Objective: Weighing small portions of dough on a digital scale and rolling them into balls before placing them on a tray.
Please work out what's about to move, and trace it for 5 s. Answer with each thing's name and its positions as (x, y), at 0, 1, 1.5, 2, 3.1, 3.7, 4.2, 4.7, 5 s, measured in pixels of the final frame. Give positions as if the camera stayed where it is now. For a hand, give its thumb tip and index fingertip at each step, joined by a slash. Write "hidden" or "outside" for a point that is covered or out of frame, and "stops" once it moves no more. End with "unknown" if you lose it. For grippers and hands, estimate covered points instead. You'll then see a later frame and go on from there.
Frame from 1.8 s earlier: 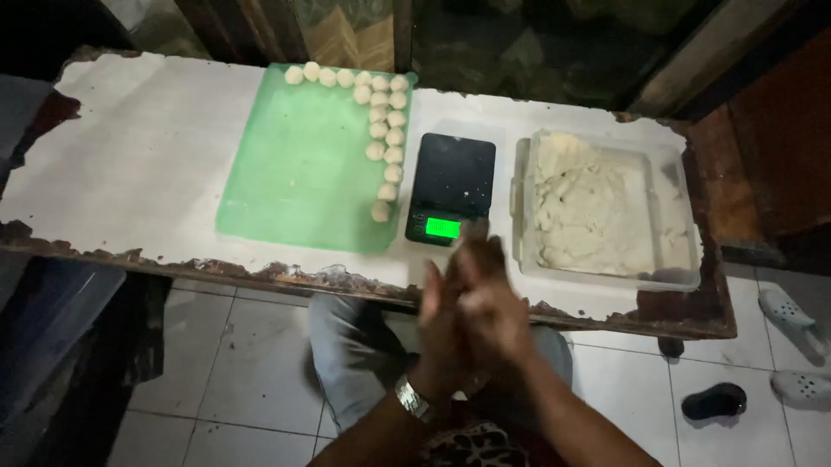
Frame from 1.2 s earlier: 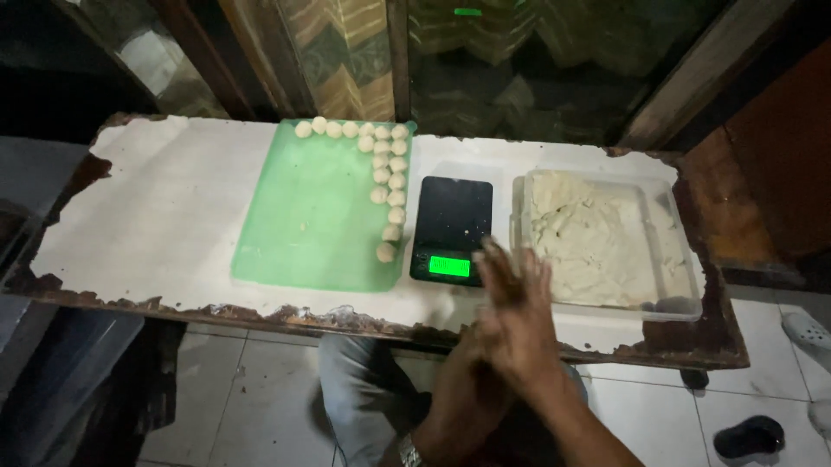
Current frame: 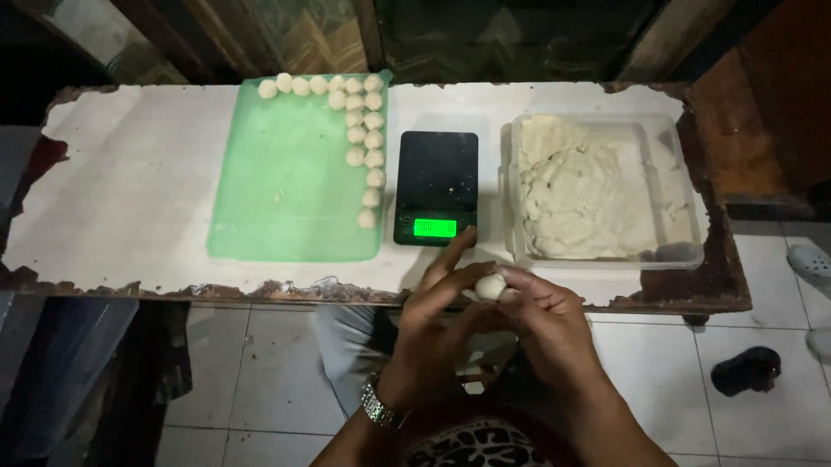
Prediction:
small round dough ball: (490, 285) (485, 294) (469, 292) (464, 289) (234, 107) (244, 79) (253, 84) stops
left hand: (492, 302)/(492, 266) (474, 306)/(471, 268) (461, 290)/(462, 268) (464, 295)/(461, 271) (250, 112)/(239, 94) (253, 93)/(237, 62) (278, 99)/(244, 59) (555, 254)/(557, 220) (564, 259)/(564, 228)
right hand: (508, 291)/(499, 268) (496, 304)/(500, 281) (482, 315)/(495, 280) (481, 306)/(484, 278) (631, 226)/(623, 223) (631, 232)/(622, 230) (631, 231)/(640, 221) (554, 242)/(580, 226) (568, 229)/(577, 213)

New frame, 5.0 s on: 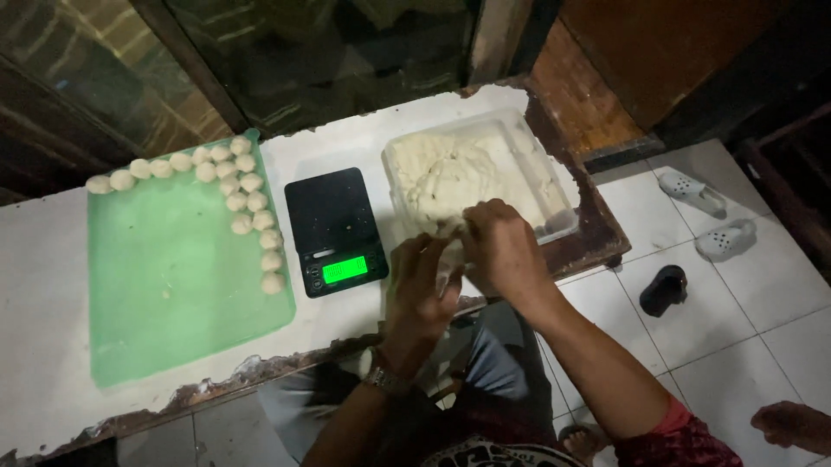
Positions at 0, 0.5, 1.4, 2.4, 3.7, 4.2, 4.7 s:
small round dough ball: hidden hidden (506, 217) (503, 218) hidden hidden (395, 320)
left hand: (462, 267)/(451, 241) (466, 272)/(448, 259) (464, 270)/(444, 263) (441, 279)/(425, 244) (355, 351)/(330, 313) (382, 295)/(378, 283) (401, 320)/(402, 298)
right hand: (462, 234)/(466, 218) (482, 255)/(473, 219) (503, 222)/(500, 207) (508, 219)/(511, 206) (390, 346)/(370, 303) (387, 353)/(392, 351) (401, 287)/(401, 228)

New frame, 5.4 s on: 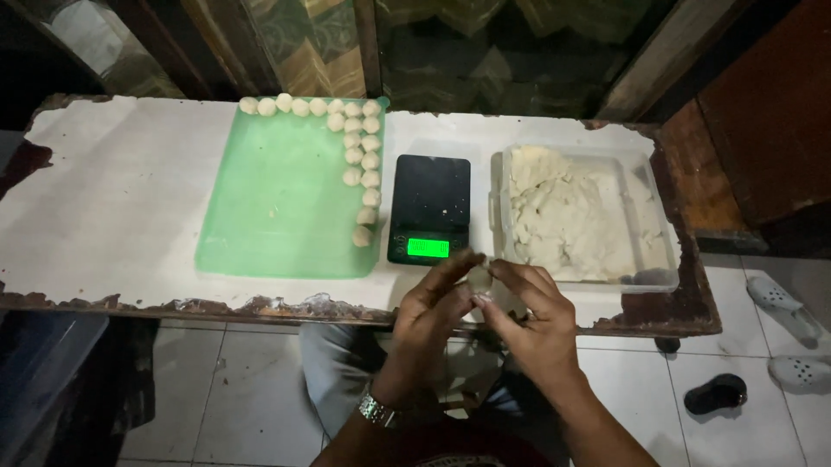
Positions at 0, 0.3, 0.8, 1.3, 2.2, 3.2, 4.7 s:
small round dough ball: (479, 279) (478, 282) (431, 185) stops
small pinch of dough: hidden hidden hidden hidden hidden (602, 254) (512, 288)
left hand: (466, 289)/(471, 253) (477, 297)/(476, 268) (437, 192)/(432, 170) (423, 294)/(428, 304) (534, 285)/(536, 274) (580, 265)/(578, 257) (499, 281)/(495, 279)
right hand: (479, 301)/(491, 266) (491, 303)/(495, 272) (599, 260)/(605, 249) (609, 261)/(617, 256) (569, 266)/(576, 246) (603, 262)/(612, 249) (516, 295)/(522, 269)

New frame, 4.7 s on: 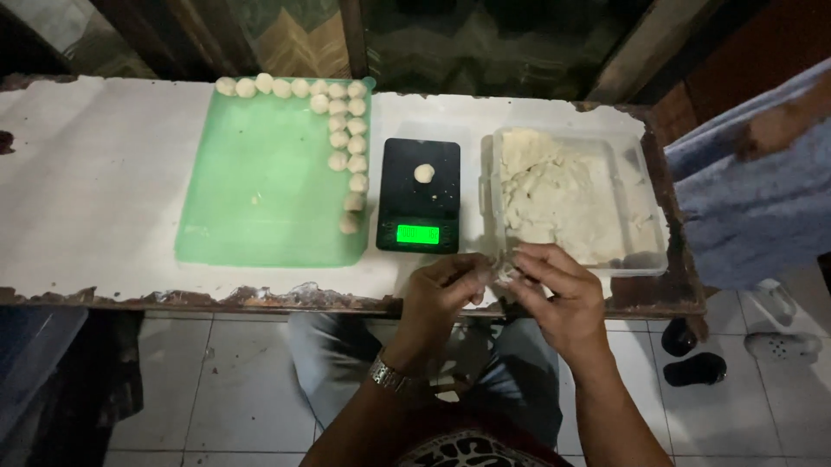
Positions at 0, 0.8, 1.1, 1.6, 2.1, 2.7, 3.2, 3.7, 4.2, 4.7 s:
small pinch of dough: (504, 274) (469, 300) (464, 294) (415, 208) hidden hidden hidden hidden hidden hidden
left hand: (491, 268)/(487, 265) (461, 305)/(452, 290) (456, 300)/(452, 290) (421, 214)/(405, 201) (427, 179)/(428, 167) (411, 278)/(405, 281) (404, 280)/(407, 267) (417, 275)/(416, 277) (421, 277)/(423, 274) (423, 279)/(422, 277)
right hand: (508, 281)/(515, 254) (475, 304)/(476, 291) (467, 301)/(465, 290) (563, 249)/(562, 243) (584, 241)/(582, 238) (628, 210)/(630, 214) (617, 219)/(622, 216) (572, 214)/(568, 204) (539, 238)/(536, 220) (519, 233)/(527, 221)

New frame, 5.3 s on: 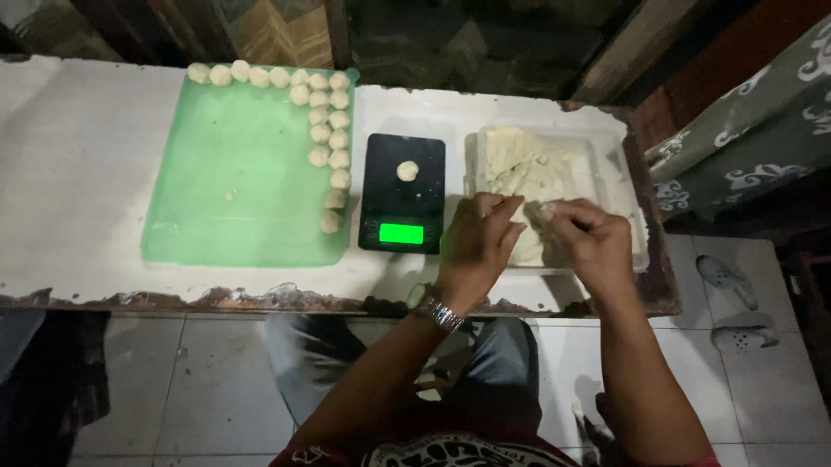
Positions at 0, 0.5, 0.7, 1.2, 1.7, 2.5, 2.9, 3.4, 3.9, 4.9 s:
small pinch of dough: (544, 213) (534, 233) (516, 239) hidden hidden hidden hidden hidden hidden hidden
left hand: (520, 223)/(520, 203) (527, 237)/(533, 227) (510, 243)/(511, 227) (401, 164)/(403, 157) (408, 166)/(401, 160) (387, 275)/(396, 272) (398, 281)/(398, 276) (387, 283)/(400, 270) (476, 304)/(472, 297) (546, 242)/(545, 233)
right hand: (547, 211)/(546, 208) (535, 238)/(515, 234) (530, 245)/(512, 240) (558, 229)/(551, 231) (558, 230)/(553, 231) (568, 230)/(575, 242) (558, 236)/(561, 229) (567, 227)/(567, 217) (537, 253)/(542, 235) (565, 249)/(560, 227)

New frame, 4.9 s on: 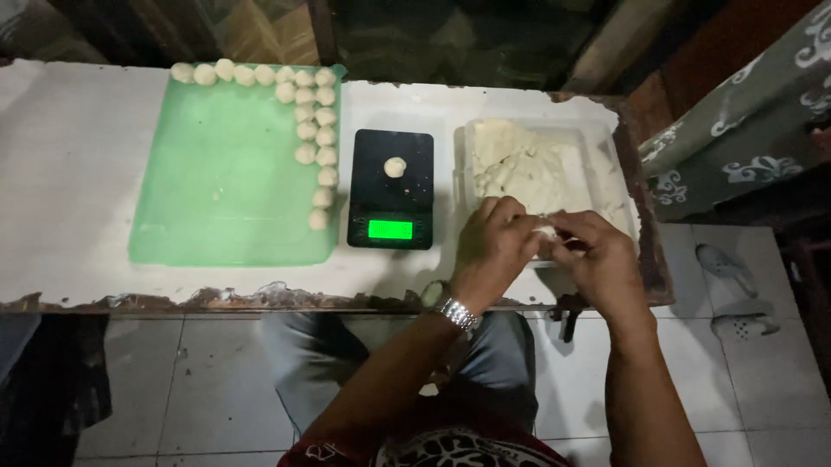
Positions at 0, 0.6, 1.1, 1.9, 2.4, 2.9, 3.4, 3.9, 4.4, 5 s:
small pinch of dough: (545, 230) (547, 228) (512, 237) hidden hidden hidden hidden hidden hidden hidden
left hand: (537, 235)/(536, 226) (539, 239)/(536, 202) (511, 242)/(506, 222) (428, 215)/(431, 210) (390, 168)/(395, 161) (380, 156)/(381, 142) (395, 160)/(373, 160) (397, 260)/(388, 270) (380, 271)/(388, 262) (382, 269)/(388, 261)
right hand: (556, 241)/(551, 220) (566, 232)/(557, 216) (539, 242)/(531, 224) (552, 232)/(564, 200) (568, 229)/(575, 213) (575, 228)/(578, 214) (578, 231)/(580, 217) (591, 239)/(601, 245) (557, 225)/(553, 206) (527, 216)/(531, 201)

